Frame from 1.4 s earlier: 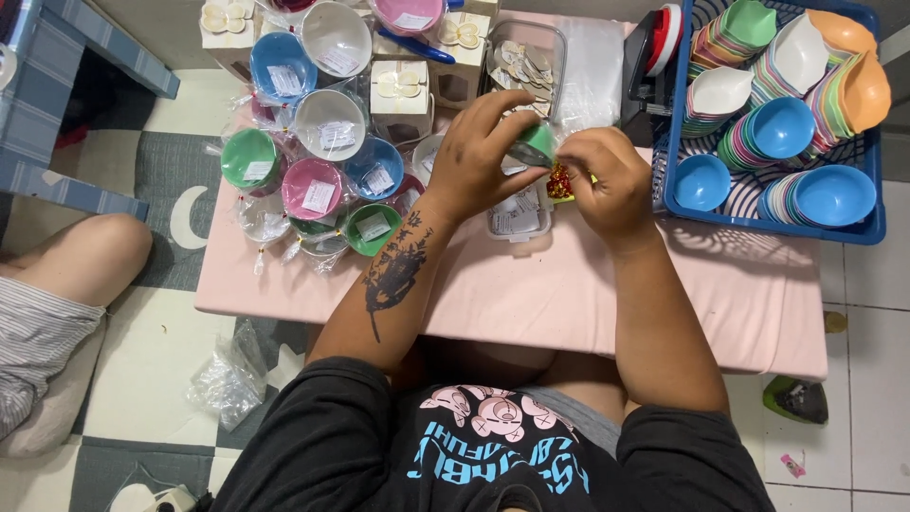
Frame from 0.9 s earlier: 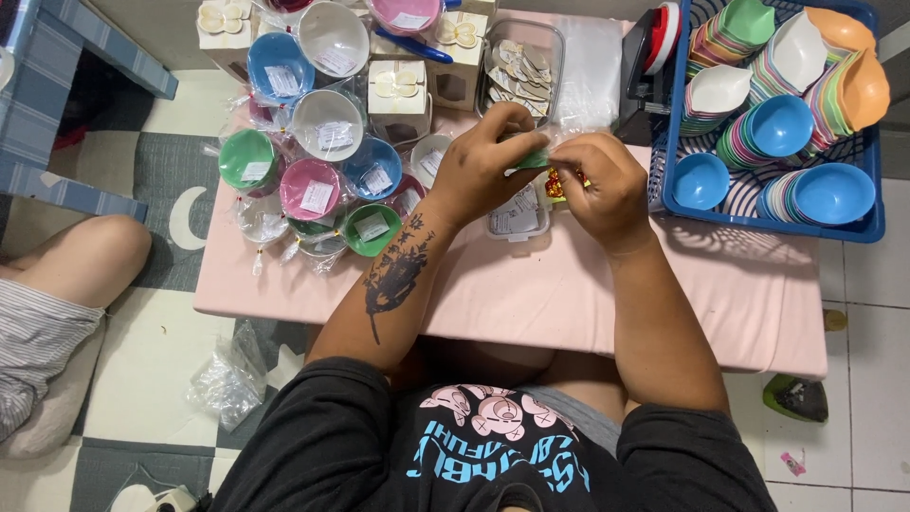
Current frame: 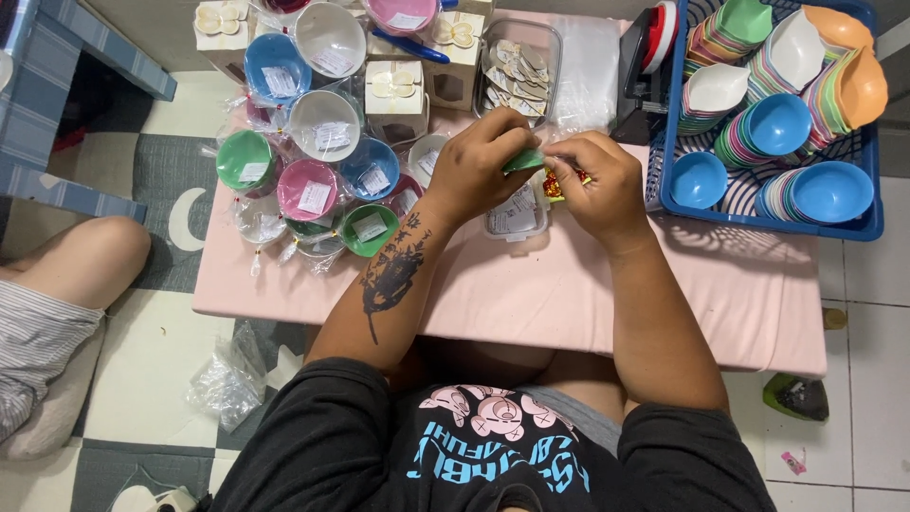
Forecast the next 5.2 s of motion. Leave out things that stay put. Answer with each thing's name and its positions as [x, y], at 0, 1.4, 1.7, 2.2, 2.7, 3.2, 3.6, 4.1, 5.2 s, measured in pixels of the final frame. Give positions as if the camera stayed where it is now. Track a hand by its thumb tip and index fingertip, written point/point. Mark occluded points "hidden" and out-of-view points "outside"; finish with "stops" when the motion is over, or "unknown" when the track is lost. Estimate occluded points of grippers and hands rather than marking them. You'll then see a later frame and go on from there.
green bowl in clear plastic wrap: [523, 158] [525, 144] [524, 142] [528, 146] [505, 181] [505, 197] [512, 184] [515, 184] [526, 190]
left hand: [530, 153]/[529, 147] [535, 166]/[550, 119] [534, 152]/[545, 140] [540, 154]/[548, 148] [503, 119]/[536, 118] [533, 194]/[536, 178] [534, 191]/[532, 166] [538, 177]/[539, 165] [548, 172]/[548, 173]
right hand: [545, 158]/[542, 151] [555, 146]/[553, 144] [554, 150]/[551, 143] [554, 153]/[548, 144] [543, 167]/[534, 165] [541, 171]/[538, 174] [544, 164]/[538, 163] [546, 161]/[543, 158] [562, 151]/[559, 145]

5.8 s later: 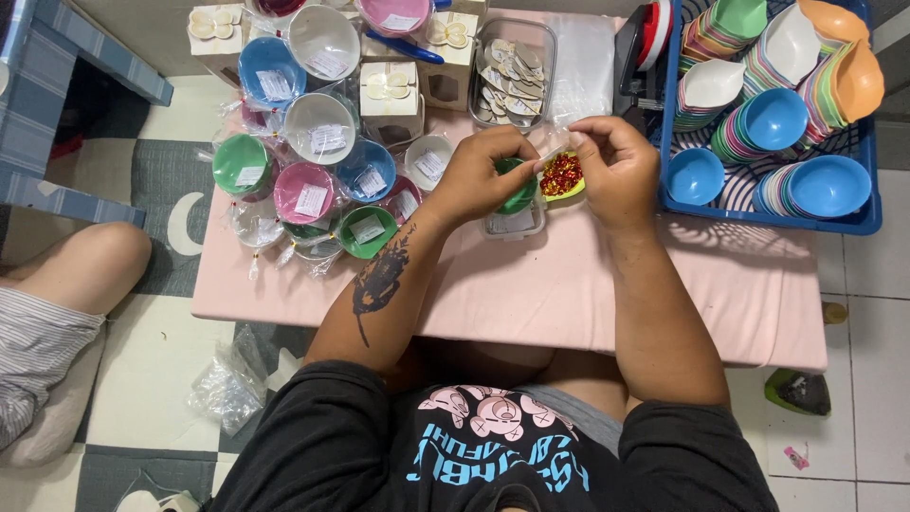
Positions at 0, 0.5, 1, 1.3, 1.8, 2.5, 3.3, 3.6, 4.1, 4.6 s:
left hand: [536, 167]/[535, 169] [528, 152]/[528, 155] [529, 151]/[528, 154] [530, 150]/[528, 153] [530, 148]/[528, 152] [533, 150]/[538, 152] [538, 155]/[546, 154] [537, 154]/[543, 155] [537, 158]/[543, 163] [534, 154]/[537, 163]
right hand: [573, 134]/[568, 129] [563, 173]/[561, 164] [558, 179]/[557, 171] [565, 167]/[564, 161] [568, 165]/[565, 158] [549, 154]/[549, 154] [550, 146]/[553, 150] [547, 151]/[552, 149] [547, 157]/[561, 139] [577, 133]/[557, 143]

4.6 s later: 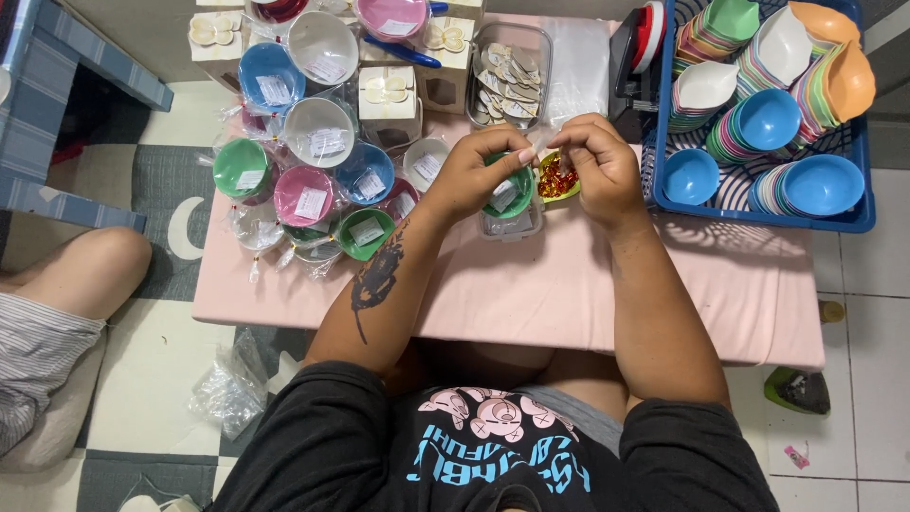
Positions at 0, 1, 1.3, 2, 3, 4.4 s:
left hand: [530, 156]/[534, 165] [536, 177]/[539, 156] [533, 171]/[535, 156] [533, 170]/[533, 160] [539, 172]/[540, 166] [532, 163]/[534, 159]
right hand: [572, 135]/[553, 145] [541, 159]/[552, 158] [541, 155]/[552, 158] [537, 160]/[547, 158] [547, 156]/[559, 168] [543, 159]/[555, 144]

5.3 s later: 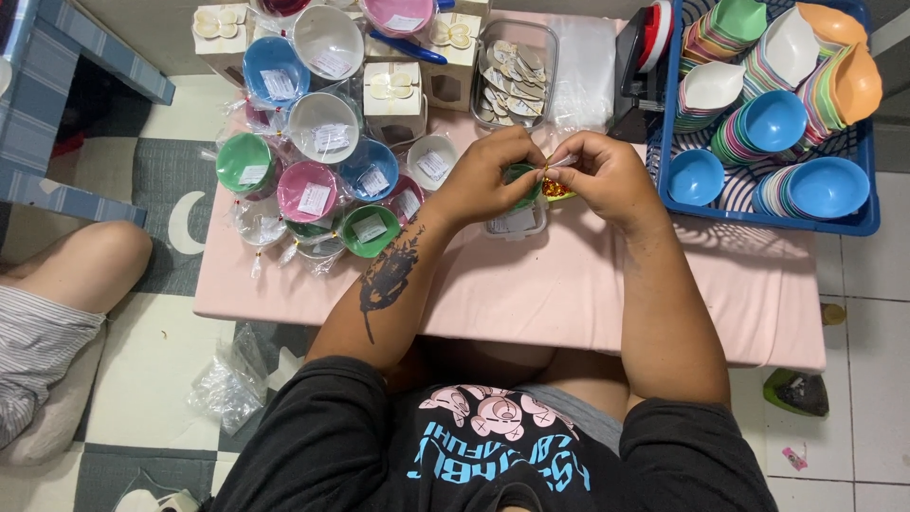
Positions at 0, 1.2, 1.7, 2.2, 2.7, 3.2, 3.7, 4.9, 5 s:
gold twist tie: [545, 169] [552, 150] [551, 155] [550, 152] [547, 152] [548, 156] [550, 148] stops
left hand: [538, 175]/[542, 171] [541, 160]/[549, 147] [544, 164]/[549, 152] [542, 162]/[543, 154] [541, 163]/[543, 153] [539, 166]/[543, 157] [540, 151]/[545, 139] [542, 155]/[543, 147] [543, 156]/[544, 148]
right hand: [547, 177]/[549, 159] [552, 152]/[554, 142] [550, 155]/[559, 151] [550, 153]/[559, 148] [551, 161]/[557, 148] [550, 163]/[557, 136] [558, 149]/[561, 141] stops

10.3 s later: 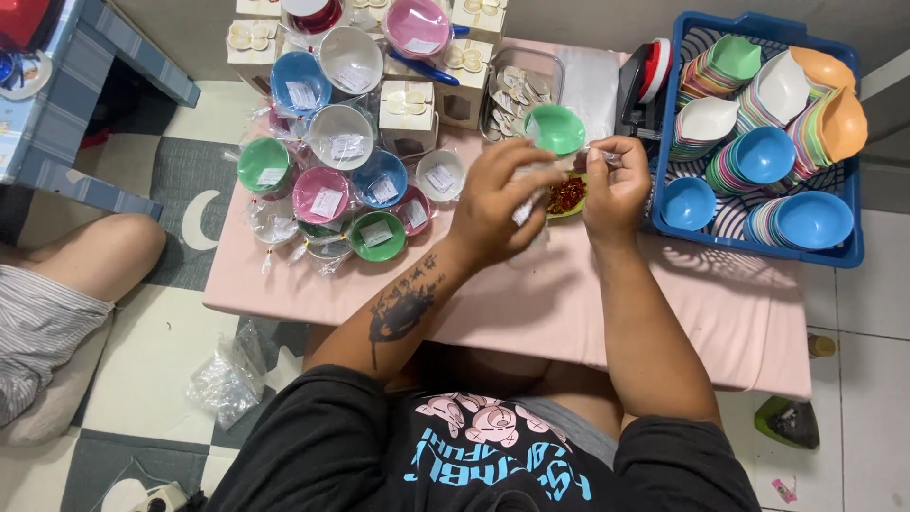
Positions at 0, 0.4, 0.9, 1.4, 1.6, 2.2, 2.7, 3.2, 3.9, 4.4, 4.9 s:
green bowl in clear plastic wrap: [555, 131] [508, 158] [480, 140] [496, 140] [493, 135] [468, 140] stops
empty clear plastic bag: hidden hidden hidden hidden hidden hidden hidden hidden [593, 102] [587, 111] [600, 134]
left hand: [545, 194]/[562, 176] [491, 397]/[505, 402] [499, 353]/[492, 360] [500, 350]/[498, 362] [500, 352]/[497, 363] [496, 355]/[492, 363] [494, 353]/[482, 363] [491, 335]/[488, 350] [478, 360]/[475, 370] [461, 381]/[465, 385] [515, 281]/[539, 254]
right hand: [597, 150]/[596, 148] [548, 169]/[552, 164] [515, 147]/[522, 144] [534, 144]/[526, 137] [528, 136]/[523, 132] [497, 171]/[485, 134] [593, 179]/[591, 156] [590, 171]/[591, 144] [583, 144]/[585, 150] [587, 152]/[586, 159] [636, 137]/[638, 135]

